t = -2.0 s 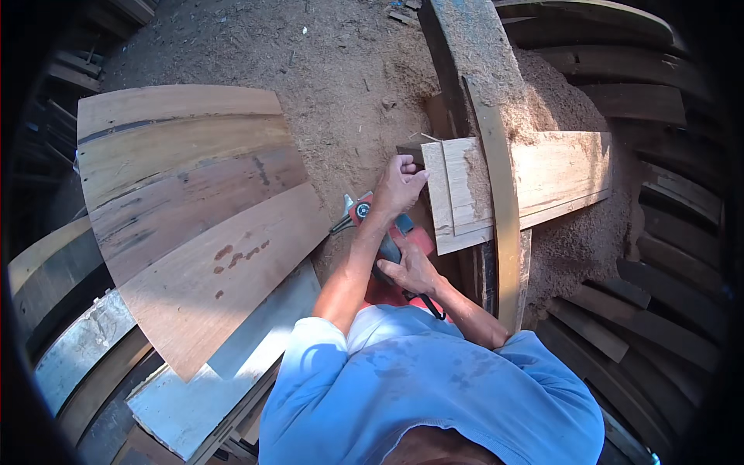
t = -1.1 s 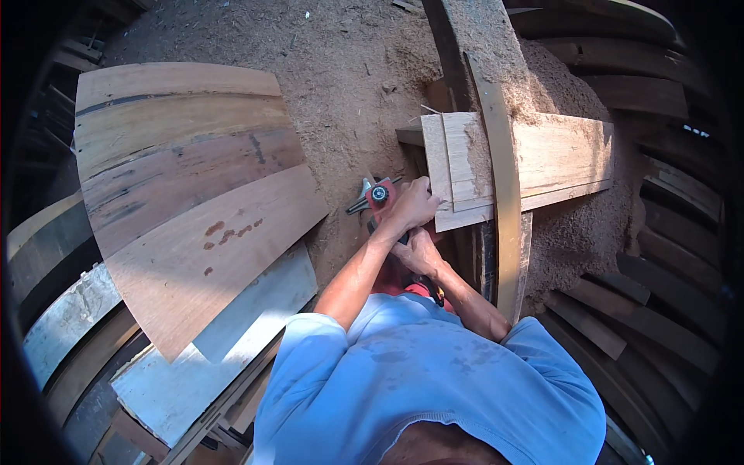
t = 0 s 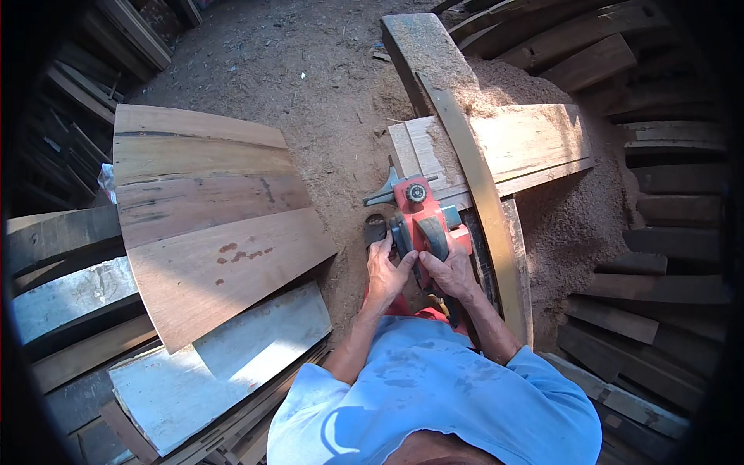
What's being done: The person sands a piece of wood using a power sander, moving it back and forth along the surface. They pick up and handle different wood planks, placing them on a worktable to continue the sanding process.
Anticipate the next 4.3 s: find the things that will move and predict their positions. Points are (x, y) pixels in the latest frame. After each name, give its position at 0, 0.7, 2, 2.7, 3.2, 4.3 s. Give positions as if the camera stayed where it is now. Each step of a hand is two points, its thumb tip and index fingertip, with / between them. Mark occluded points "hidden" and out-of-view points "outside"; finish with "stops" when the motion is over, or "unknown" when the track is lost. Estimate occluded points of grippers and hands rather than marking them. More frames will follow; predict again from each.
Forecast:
red electric hand planer: (423, 223) (398, 156) (415, 276) (419, 264) (396, 254) (437, 287)
small reddish wood block: (128, 431) (128, 431) (128, 431) (128, 431) (128, 424) (336, 264)
left hand: (415, 256)/(391, 229) (391, 182)/(373, 166) (417, 198)/(416, 204) (138, 327)/(122, 336) (130, 417)/(121, 423) (292, 245)/(349, 233)
right hand: (420, 254)/(423, 245) (391, 176)/(399, 166) (411, 296)/(418, 284) (412, 264)/(413, 263) (393, 255)/(396, 254) (427, 291)/(429, 294)

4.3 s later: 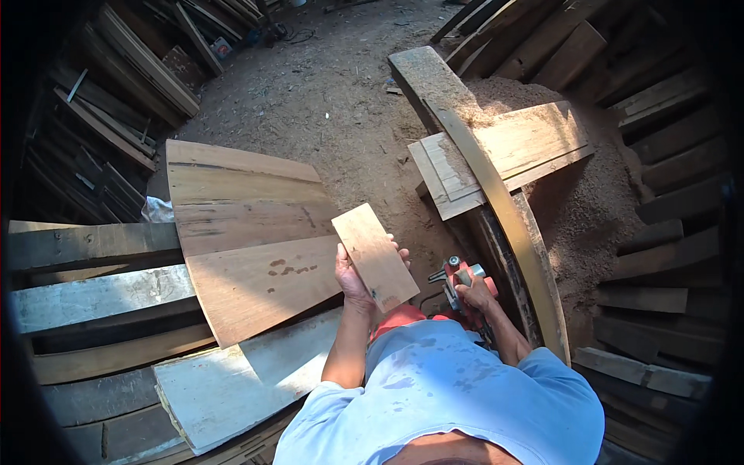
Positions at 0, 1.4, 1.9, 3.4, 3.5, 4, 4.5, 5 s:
red electric hand planer: (466, 285) (468, 291) (467, 286) (461, 284) (464, 284) (479, 308) (475, 326) (471, 330)
small reddish wood block: (374, 257) (417, 205) (399, 250) (162, 419) (162, 419) (162, 419) hidden hidden
left hand: (337, 243)/(383, 230) (415, 191)/(412, 188) (402, 236)/(398, 233) (187, 326)/(164, 330) (207, 308)/(182, 309) (411, 209)/(399, 178) (407, 148)/(405, 139) (413, 142)/(402, 129)
right hand: (458, 289)/(460, 292) (461, 295)/(468, 288) (459, 293)/(464, 290) (455, 292)/(449, 285) (456, 294)/(450, 286) (469, 315)/(476, 308) (462, 327)/(477, 324) (458, 328)/(474, 333)

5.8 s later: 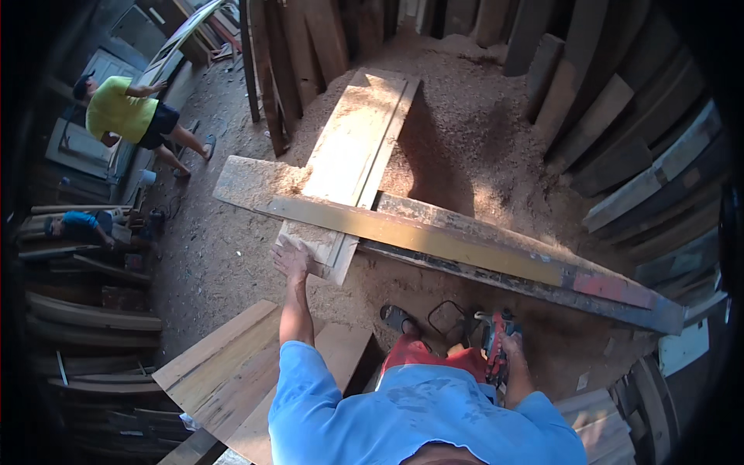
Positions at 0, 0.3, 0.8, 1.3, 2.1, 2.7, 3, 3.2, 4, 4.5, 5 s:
red electric hand planer: (499, 344) (504, 344) (503, 345) (506, 334) (512, 312) (512, 312) (512, 312) (512, 312) (512, 312) (512, 312) hidden
wide pale wood panel with stepped edges: (351, 169) (351, 169) (351, 169) (351, 169) (351, 169) (351, 169) (351, 169) (351, 169) (347, 172) (343, 179) (390, 224)
long narrow yellow and red plank: (471, 249) (471, 249) (471, 249) (471, 249) (471, 249) (471, 249) (471, 257) (464, 252) (462, 241) (455, 248) (478, 252)
left hand: (296, 246)/(275, 240) (283, 249)/(264, 247) (283, 259)/(270, 255) (264, 257)/(254, 261) (296, 251)/(276, 248) (314, 240)/(292, 236) (332, 248)/(305, 240) (339, 260)/(311, 247) (294, 245)/(280, 246) (306, 250)/(311, 257) (422, 313)/(423, 319)
right hand: (496, 333)/(498, 339) (503, 342)/(504, 348) (503, 335)/(502, 339) (489, 336)/(488, 340) (463, 309)/(465, 301) (478, 272)/(502, 244) (493, 283)/(505, 252) (497, 279)/(504, 247) (501, 267)/(505, 236) (515, 275)/(511, 247) (502, 270)/(501, 239)

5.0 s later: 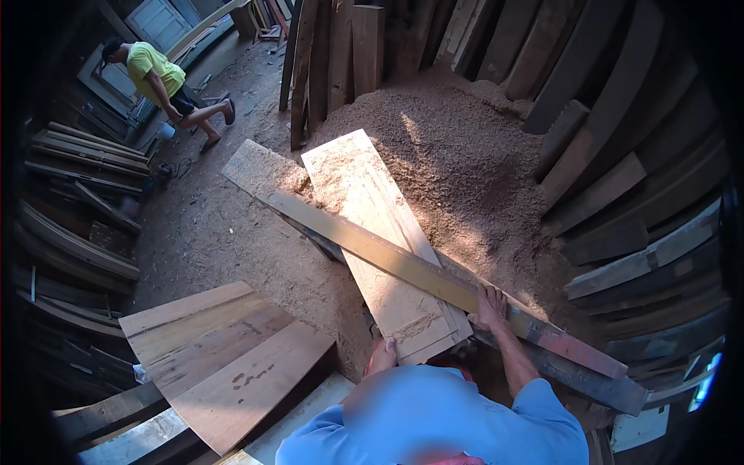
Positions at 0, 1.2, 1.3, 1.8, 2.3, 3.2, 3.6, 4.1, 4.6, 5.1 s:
wide pale wood panel with stepped edges: (381, 242) (419, 277) (423, 276) (433, 304) (411, 285) (401, 283) (410, 288) (416, 294) (398, 281) (395, 276)
long narrow yellow and red plank: (456, 292) (462, 293) (462, 293) (462, 293) (462, 293) (462, 293) (462, 293) (485, 319) (458, 305) (455, 310)
left hand: (387, 333)/(386, 338) (384, 274)/(386, 275) (384, 275)/(385, 273) (406, 319)/(406, 314) (354, 271)/(351, 271) (335, 275)/(335, 274) (330, 273)/(331, 274) (364, 286)/(374, 282) (360, 289)/(357, 284) (344, 276)/(344, 273)
right hand: (474, 315)/(482, 286) (496, 360)/(491, 361) (499, 359)/(494, 359) (524, 368)/(516, 366) (503, 364)/(498, 364) (503, 358)/(495, 362) (496, 343)/(501, 348) (517, 316)/(523, 319) (527, 322)/(532, 328) (520, 320)/(524, 325)

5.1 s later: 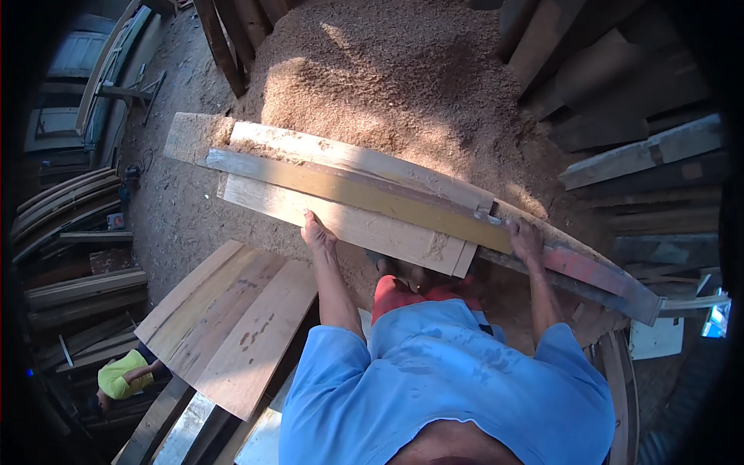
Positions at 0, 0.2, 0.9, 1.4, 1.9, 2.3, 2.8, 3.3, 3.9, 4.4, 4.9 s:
wide pale wood panel with stepped edges: (355, 195) (353, 196) (345, 203) (346, 200) (341, 201) (350, 200) (350, 197) (337, 189) (319, 180) (326, 174) (332, 184)
long narrow yellow and red plank: (436, 216) (444, 225) (457, 235) (443, 234) (448, 232) (431, 225) (432, 212) stops
left hand: (304, 208)/(306, 204) (295, 209)/(301, 206) (281, 209)/(289, 205) (281, 207)/(288, 203) (283, 208)/(285, 207) (293, 214)/(301, 210) (303, 210)/(306, 208) (249, 190)/(232, 199) (233, 174)/(236, 181) (237, 172)/(241, 181) (230, 178)/(232, 185)
right hand: (509, 222)/(515, 227) (505, 223)/(513, 226) (503, 222)/(510, 219) (527, 265)/(532, 265) (524, 261)/(524, 264) (510, 202)/(517, 196) (476, 199)/(481, 189) (491, 256)/(496, 259) (493, 245)/(485, 249) (496, 256)/(488, 262) (487, 252)/(479, 259)

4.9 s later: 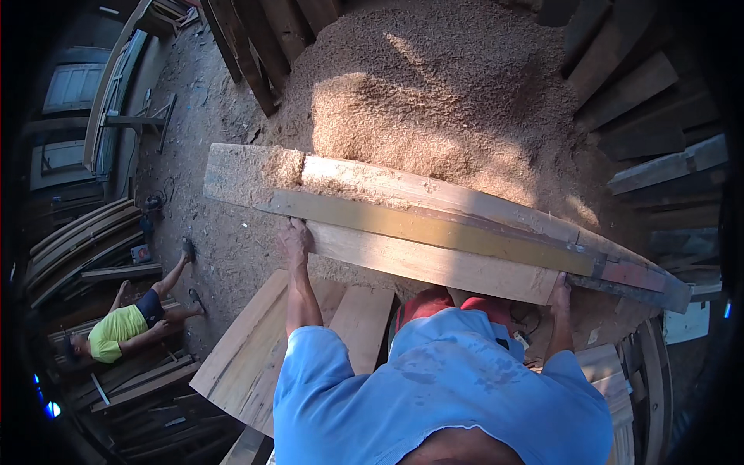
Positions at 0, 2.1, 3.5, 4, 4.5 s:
red electric hand planer: (536, 288) (536, 288) hidden (523, 323) (498, 318)
wide pale wood panel with stepped edges: (436, 228) (461, 235) (464, 253) stops
left hand: (293, 219)/(294, 224) (501, 257)/(515, 217) (510, 268)/(503, 226) (510, 265)/(507, 224) (497, 256)/(490, 221)
right hand: (561, 270)/(551, 274) (542, 267)/(541, 269) (509, 274)/(512, 274) (523, 294)/(529, 293) (491, 315)/(497, 302)

